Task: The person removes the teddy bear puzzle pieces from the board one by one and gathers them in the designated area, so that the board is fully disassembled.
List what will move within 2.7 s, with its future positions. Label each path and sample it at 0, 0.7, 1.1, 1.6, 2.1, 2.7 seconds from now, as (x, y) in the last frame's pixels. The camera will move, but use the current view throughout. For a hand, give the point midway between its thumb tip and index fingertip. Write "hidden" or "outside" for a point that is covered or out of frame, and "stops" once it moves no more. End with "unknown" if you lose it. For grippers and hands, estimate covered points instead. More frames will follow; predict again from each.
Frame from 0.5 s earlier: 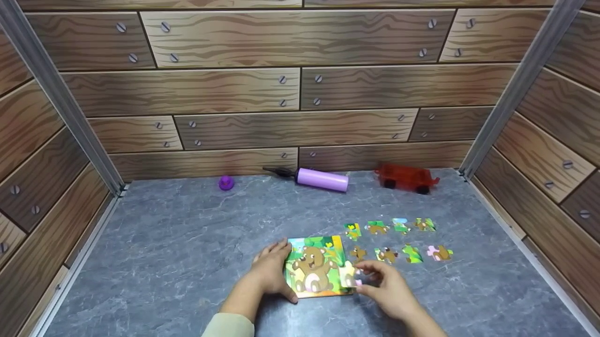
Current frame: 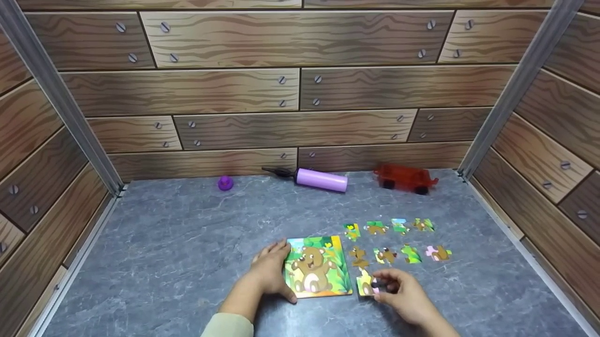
right hand: (380, 286) (380, 292) (380, 293) (378, 288) (349, 276) (315, 285)

